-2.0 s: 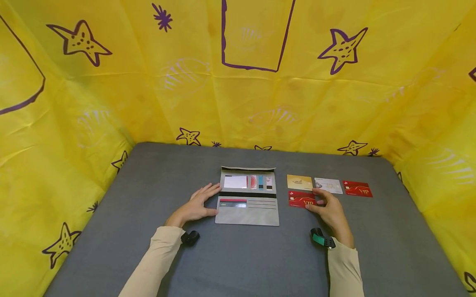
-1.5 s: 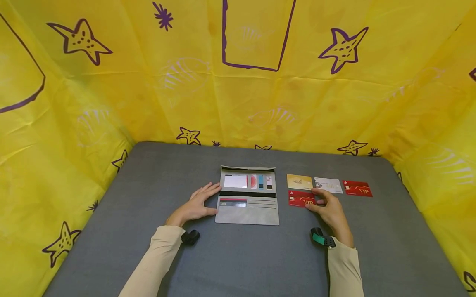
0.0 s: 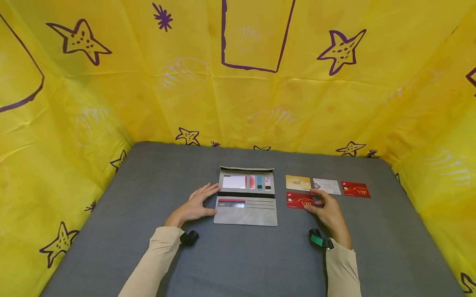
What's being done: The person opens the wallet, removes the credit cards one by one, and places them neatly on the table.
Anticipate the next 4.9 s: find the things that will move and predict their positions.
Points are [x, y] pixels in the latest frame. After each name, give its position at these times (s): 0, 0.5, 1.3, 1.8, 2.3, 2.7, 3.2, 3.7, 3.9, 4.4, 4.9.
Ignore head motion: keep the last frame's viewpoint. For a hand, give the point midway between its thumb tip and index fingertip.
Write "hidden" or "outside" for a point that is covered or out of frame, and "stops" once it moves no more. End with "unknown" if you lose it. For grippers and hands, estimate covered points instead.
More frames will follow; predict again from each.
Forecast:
right hand: [306, 199] [305, 197] [269, 199] [253, 200] [241, 201] stops

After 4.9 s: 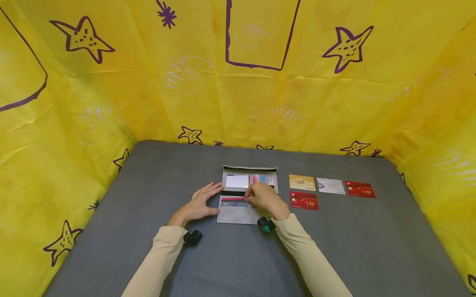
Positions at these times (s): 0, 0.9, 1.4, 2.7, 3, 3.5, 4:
right hand: [243, 202] [242, 200] [242, 196] [240, 195] [242, 192] [242, 191] [246, 192]

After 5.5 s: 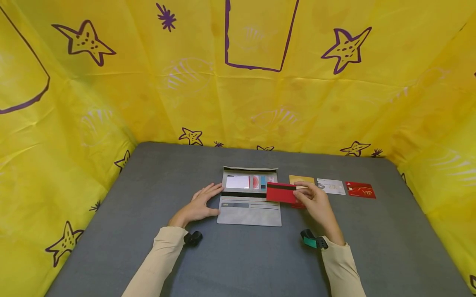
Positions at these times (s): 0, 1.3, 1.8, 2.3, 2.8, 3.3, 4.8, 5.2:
red card with black magnetic stripe: [283, 193] [318, 199] [337, 201] [338, 205] [337, 207] [336, 205] stops
right hand: [292, 190] [331, 193] [350, 195] [352, 201] [345, 206] [342, 206] [341, 201] [334, 198]

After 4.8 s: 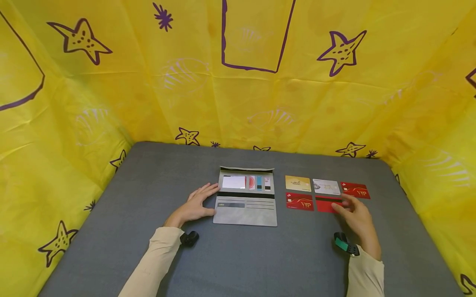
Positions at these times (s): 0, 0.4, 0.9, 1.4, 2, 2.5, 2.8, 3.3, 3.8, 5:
right hand: [336, 201] [329, 199] [319, 197] [305, 197] [278, 199] [254, 205] [247, 206] [239, 207] stops

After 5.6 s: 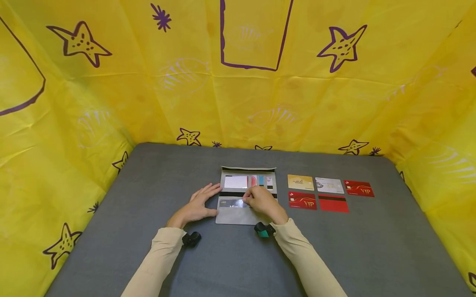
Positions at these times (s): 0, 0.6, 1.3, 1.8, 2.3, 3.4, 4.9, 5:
black VIP card: [234, 203] [234, 199] [240, 196] [263, 195] [285, 195] [330, 201] [367, 209] [366, 209]
right hand: [241, 201] [241, 196] [246, 191] [271, 190] [294, 190] [344, 196] [379, 206] [375, 207]

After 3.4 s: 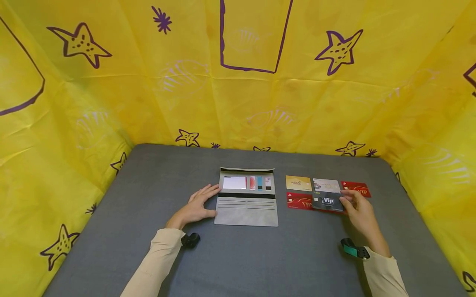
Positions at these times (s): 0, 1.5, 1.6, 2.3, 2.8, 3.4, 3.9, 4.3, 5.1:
black VIP card: [328, 201] [363, 209] stops
right hand: [341, 196] [375, 206] [371, 208] [370, 207] [363, 202] [336, 191] [316, 186] [299, 183] [272, 184]

